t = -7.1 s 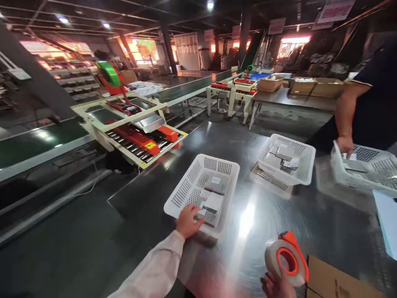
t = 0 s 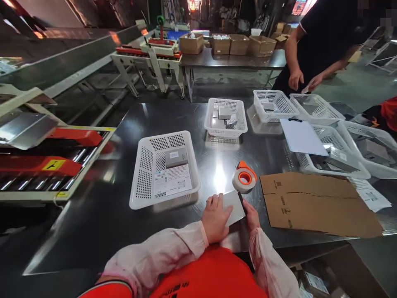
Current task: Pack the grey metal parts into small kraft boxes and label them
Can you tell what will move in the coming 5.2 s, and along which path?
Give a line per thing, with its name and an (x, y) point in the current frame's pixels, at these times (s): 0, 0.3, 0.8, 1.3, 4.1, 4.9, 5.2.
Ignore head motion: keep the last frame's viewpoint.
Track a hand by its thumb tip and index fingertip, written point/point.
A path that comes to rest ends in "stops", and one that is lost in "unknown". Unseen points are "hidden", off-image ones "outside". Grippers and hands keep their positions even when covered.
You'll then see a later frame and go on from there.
flat grey metal part: (231, 207) (235, 208) (220, 199) (220, 199) (220, 199) hidden hidden
small open kraft box: hidden (227, 209) (225, 209) (221, 197) (223, 202) (230, 222) (227, 218)
white leaflet with red print: (177, 180) (177, 180) (180, 178) (177, 169) hidden (229, 216) (226, 214)
left hand: (230, 230)/(232, 208) (230, 227)/(228, 209) (192, 177)/(191, 169) (181, 172)/(181, 171) unknown

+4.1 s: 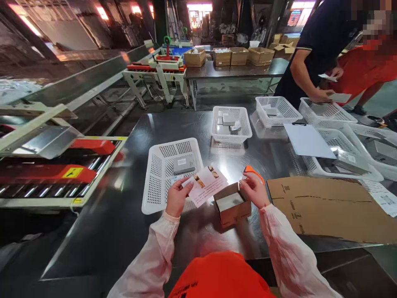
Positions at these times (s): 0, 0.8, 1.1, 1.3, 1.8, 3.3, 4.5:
small open kraft box: (232, 206) (239, 226) (237, 222) (237, 221) (235, 221) (226, 220) (225, 220)
white leaflet with red print: hidden (239, 220) (237, 218) (236, 220) (239, 220) (228, 232) (233, 208)
right hand: (238, 185)/(239, 177) (249, 227)/(246, 217) (246, 221)/(242, 209) (245, 222)/(241, 210) (249, 217)/(249, 214) (231, 227)/(226, 224) (239, 215)/(238, 198)

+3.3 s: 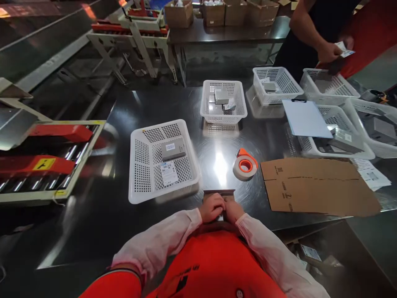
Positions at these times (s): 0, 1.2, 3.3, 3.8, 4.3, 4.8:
flat grey metal part: hidden hidden (200, 203) (178, 211) (173, 207) (173, 207)
small open kraft box: (219, 204) (217, 206) (224, 203) (219, 201) (214, 203) (212, 193)
white leaflet with red print: (220, 215) (224, 195) (259, 192) (256, 202) (253, 200) (251, 192)
left hand: (221, 209)/(224, 214) (213, 190)/(215, 192) (191, 201)/(208, 200) (193, 205)/(191, 190) (196, 194)/(206, 186) (202, 183)/(208, 177)
right hand: (224, 209)/(220, 206) (231, 201)/(231, 184) (226, 198)/(245, 179) (238, 206)/(220, 197) (232, 208)/(235, 199) (227, 191)/(227, 187)

